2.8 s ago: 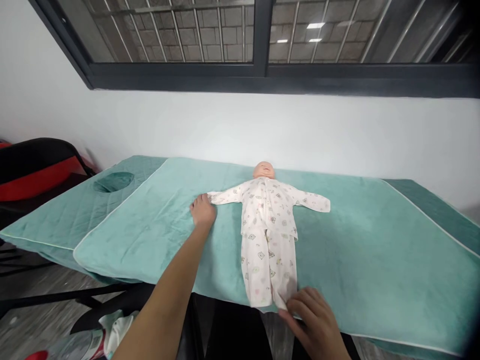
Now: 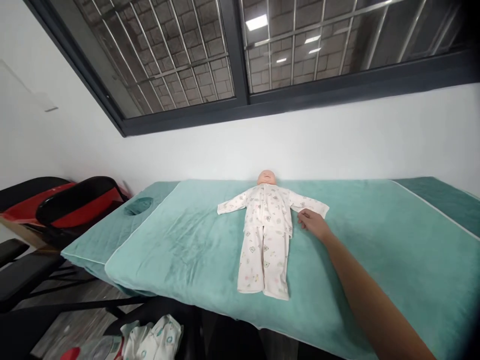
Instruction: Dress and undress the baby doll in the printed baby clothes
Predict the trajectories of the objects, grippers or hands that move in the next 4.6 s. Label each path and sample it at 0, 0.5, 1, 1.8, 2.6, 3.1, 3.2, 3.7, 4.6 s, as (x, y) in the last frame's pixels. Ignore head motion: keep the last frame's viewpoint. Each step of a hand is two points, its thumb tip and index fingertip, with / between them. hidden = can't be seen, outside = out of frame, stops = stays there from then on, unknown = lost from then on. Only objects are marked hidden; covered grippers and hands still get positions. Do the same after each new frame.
pastel-print baby shirt: (267, 206) (267, 206) (267, 206) (267, 206) (248, 196) (249, 192) (248, 192) (249, 193) (253, 190)
white baby clothes with teal print: (151, 339) (175, 305) (224, 235) (333, 244) (300, 212) stops
right hand: (299, 215)/(299, 219) (304, 214)/(305, 220) (239, 271)/(251, 213) (345, 254)/(339, 230) (263, 185)/(267, 188) (268, 182)/(270, 189) (270, 181)/(272, 189) (272, 189)/(273, 196) (272, 192)/(272, 196)

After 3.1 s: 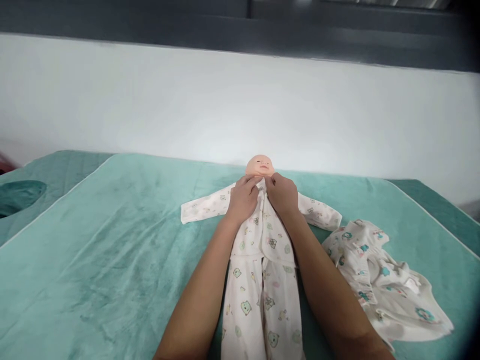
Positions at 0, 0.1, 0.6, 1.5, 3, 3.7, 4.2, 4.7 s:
pastel-print baby shirt: (263, 220) (262, 221) (283, 245) (291, 232) (310, 240) (306, 221) (298, 226) (295, 226)
left hand: (254, 187)/(264, 179) (255, 187)/(265, 179) (262, 195)/(272, 193) (260, 202)/(274, 195) (267, 213)/(275, 216) (262, 208)/(261, 209) (263, 205)/(262, 206) (199, 194)/(201, 187)
right hand: (269, 177)/(270, 188) (272, 176)/(273, 188) (281, 195)/(280, 203) (279, 197)/(277, 203) (278, 216)/(280, 222) (295, 200)/(297, 208) (317, 197)/(311, 209) unknown

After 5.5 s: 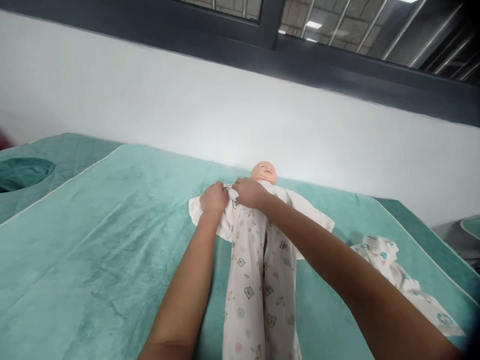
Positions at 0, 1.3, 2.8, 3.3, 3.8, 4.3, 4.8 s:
baby doll: (263, 177) (275, 182) (266, 186) (258, 186) (277, 191) (275, 202) (275, 202)
pastel-print baby shirt: (293, 205) (234, 220) (305, 228) (302, 224) (306, 234) (319, 230) (319, 230)
left hand: (224, 189)/(225, 191) (227, 204)/(226, 193) (290, 207)/(292, 205) (277, 195)/(281, 193) (303, 210)/(298, 202) (231, 208)/(232, 203) (240, 219)/(235, 205)
right hand: (238, 197)/(236, 196) (242, 197)/(242, 190) (320, 207)/(317, 207) (326, 210)/(326, 210) (333, 202)/(326, 204) (285, 217)/(282, 208) (280, 208)/(276, 203)

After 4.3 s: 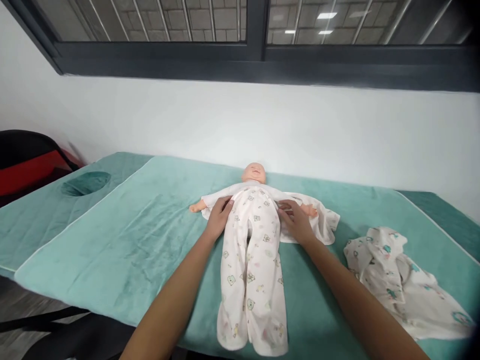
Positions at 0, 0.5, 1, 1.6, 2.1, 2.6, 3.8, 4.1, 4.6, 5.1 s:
pastel-print baby pants: (253, 265) (255, 262) (257, 272) (257, 271) (253, 272) (254, 271) (258, 270) (258, 272) (261, 284) (259, 279)
left hand: (231, 202)/(233, 198) (238, 210)/(236, 199) (239, 213)/(237, 209) (245, 225)/(239, 221) (245, 223)/(239, 220) (245, 222)/(238, 219) (242, 228)/(232, 228) (242, 231)/(240, 223) (290, 237)/(282, 232) (282, 236)/(275, 239)
right hand: (281, 209)/(280, 201) (276, 201)/(275, 197) (274, 204)/(280, 210) (281, 203)/(284, 209) (285, 200)/(289, 215) (291, 196)/(285, 209) (282, 207)/(284, 211) (286, 214)/(284, 214) (283, 211)/(285, 209) (282, 210)/(282, 208)

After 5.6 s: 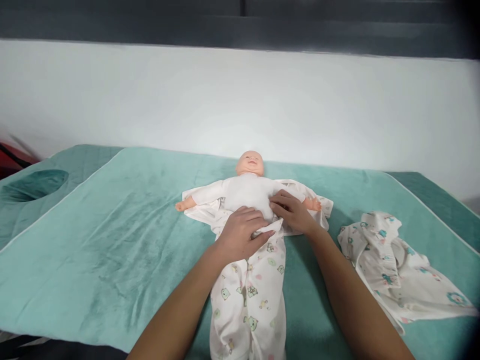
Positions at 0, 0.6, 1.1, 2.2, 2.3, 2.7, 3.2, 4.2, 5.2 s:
pastel-print baby pants: (250, 285) (251, 286) (251, 284) (250, 284) (251, 284) (251, 283) (251, 283) (251, 282) (256, 274)
left hand: (273, 233)/(267, 233) (273, 231)/(267, 232) (273, 230)/(267, 232) (272, 229)/(267, 231) (272, 229)/(266, 231) (272, 229)/(266, 230) (272, 229)/(267, 231) (272, 229)/(267, 231) (265, 220)/(253, 230)
right hand: (272, 205)/(269, 209) (276, 201)/(272, 203) (270, 203)/(272, 215) (271, 202)/(272, 214) (276, 197)/(275, 210) (273, 198)/(281, 213) (287, 188)/(275, 199) (283, 189)/(279, 204) (264, 198)/(273, 212)

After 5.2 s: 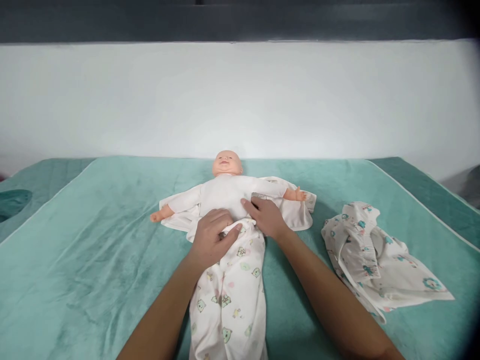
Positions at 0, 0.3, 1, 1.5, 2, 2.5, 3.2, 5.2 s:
pastel-print baby pants: (230, 286) (229, 291) (230, 293) (229, 298) (228, 304) (231, 311) (234, 342) hidden
left hand: (240, 225)/(228, 237) (244, 225)/(236, 236) (200, 235)/(201, 222) (212, 258)/(207, 238) (209, 244)/(196, 249) (208, 279)/(204, 265) outside/(208, 311) unknown
right hand: (242, 201)/(254, 214) (246, 196)/(255, 211) (258, 230)/(252, 210) (250, 240)/(255, 225) (250, 247)/(261, 250) (253, 279)/(260, 274) outside/(253, 295) unknown

